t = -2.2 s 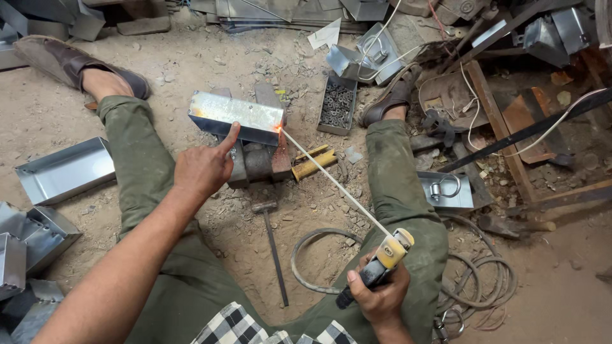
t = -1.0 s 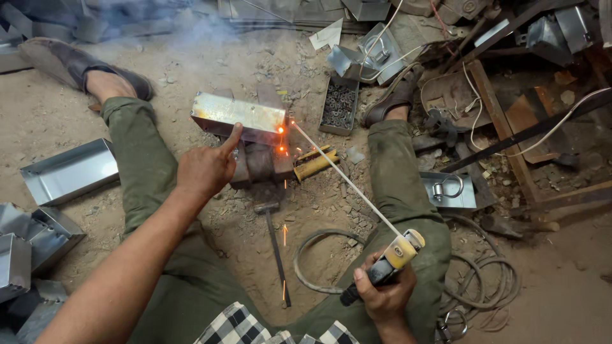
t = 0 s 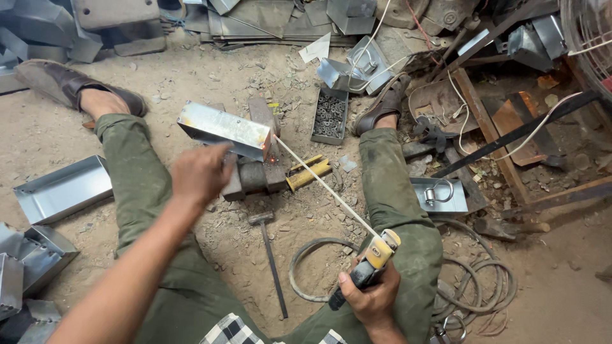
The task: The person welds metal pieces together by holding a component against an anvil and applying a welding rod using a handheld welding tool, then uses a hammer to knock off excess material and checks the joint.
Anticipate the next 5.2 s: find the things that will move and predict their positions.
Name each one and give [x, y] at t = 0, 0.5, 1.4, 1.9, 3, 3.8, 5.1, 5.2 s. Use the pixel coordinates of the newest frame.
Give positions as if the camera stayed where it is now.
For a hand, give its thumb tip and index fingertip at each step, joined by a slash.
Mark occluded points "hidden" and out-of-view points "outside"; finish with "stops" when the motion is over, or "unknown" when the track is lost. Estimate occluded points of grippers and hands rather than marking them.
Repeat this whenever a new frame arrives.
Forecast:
left hand: [234, 157]/[233, 150] [327, 305]/[328, 283] [329, 307]/[330, 289] [329, 308]/[330, 289] [330, 309]/[328, 292] [333, 313]/[330, 301] stops
right hand: [344, 275]/[359, 263] [336, 274]/[352, 259] [337, 275]/[353, 261] [336, 276]/[353, 262] [336, 277]/[352, 262] [354, 268]/[361, 255] [338, 279]/[352, 266] [338, 280]/[352, 266]

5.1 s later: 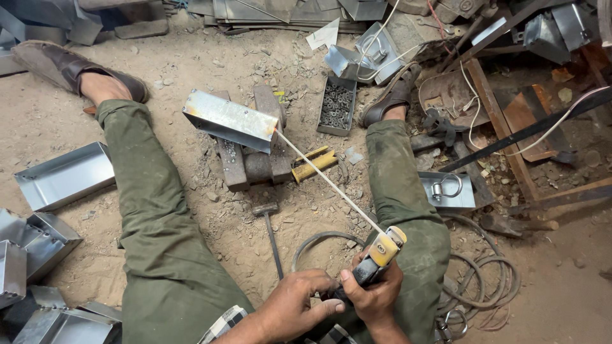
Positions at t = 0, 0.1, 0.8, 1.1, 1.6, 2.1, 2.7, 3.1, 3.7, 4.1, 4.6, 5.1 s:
yellow and black welding holder with rod: [375, 259] [375, 259] [366, 264] [387, 252] [394, 252] [373, 258] [375, 258] [380, 258] [373, 243] [371, 242] [373, 243] [377, 245]
left hand: [340, 310]/[334, 294] [340, 310]/[334, 294] [341, 309]/[334, 289] [342, 309]/[338, 289] [341, 307]/[342, 285] [337, 308]/[334, 290] [337, 308]/[336, 295] [338, 307]/[340, 288] [333, 293]/[332, 276] [332, 294]/[329, 277] [333, 294]/[335, 274] [332, 294]/[333, 273]
right hand: [346, 272]/[361, 259] [346, 272]/[361, 259] [345, 274]/[360, 258] [370, 259]/[371, 248] [372, 259]/[380, 250] [344, 271]/[360, 260] [343, 271]/[360, 262] [348, 270]/[366, 256] [344, 255]/[361, 244] [341, 255]/[358, 246] [341, 254]/[358, 243] [346, 255]/[366, 241]

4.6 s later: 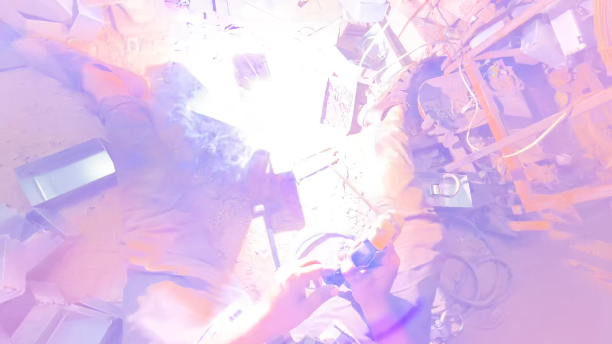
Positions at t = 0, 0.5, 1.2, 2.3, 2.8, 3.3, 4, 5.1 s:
yellow and black welding holder with rod: [374, 243] [378, 245] [377, 245] [377, 231] [371, 227] [371, 226] [391, 235] [380, 243]
left hand: [334, 293]/[337, 273] [333, 293]/[334, 272] [334, 295]/[334, 273] [121, 126]/[134, 124] [119, 86]/[105, 91] [132, 82]/[119, 95] outside outside/[218, 298]
right hand: [343, 253]/[360, 243] [347, 255]/[367, 241] [347, 255]/[364, 242] [349, 238]/[370, 226] [344, 234]/[365, 225] [342, 232]/[363, 223] [358, 241]/[377, 233] [340, 247]/[363, 232]

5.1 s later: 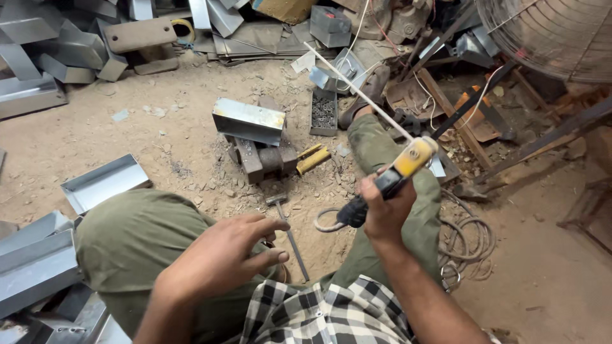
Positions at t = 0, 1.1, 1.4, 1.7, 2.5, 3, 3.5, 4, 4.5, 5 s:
yellow and black welding holder with rod: [395, 176] [368, 108] [375, 89] [395, 85] [361, 184] [373, 188] [372, 187] [351, 178] stops
left hand: [285, 257]/[285, 226] [298, 265]/[299, 237] [303, 263]/[303, 234] [293, 264]/[294, 238] [267, 194]/[265, 174] [285, 190]/[283, 171] [281, 194]/[282, 175] [287, 202]/[289, 178] [352, 193]/[336, 137] [373, 200]/[365, 164]
right hand: [367, 183]/[381, 173] [349, 113]/[361, 108] [365, 110]/[378, 83] [405, 101]/[399, 79] [355, 171]/[354, 176] [368, 175]/[368, 176] [373, 164]/[385, 166] [318, 173]/[326, 155] [272, 65]/[284, 68] [320, 56]/[321, 70]

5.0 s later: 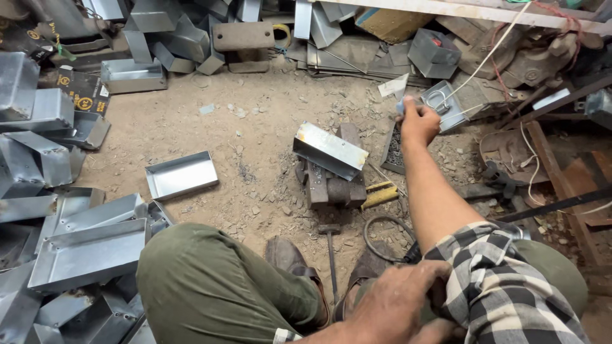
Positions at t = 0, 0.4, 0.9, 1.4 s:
left hand: [447, 325]/[444, 267] [475, 278]/[472, 252] [434, 343]/[493, 299] outside
right hand: [408, 96]/[404, 111] [390, 124]/[395, 130] [390, 138]/[393, 143] [376, 144]/[383, 146]

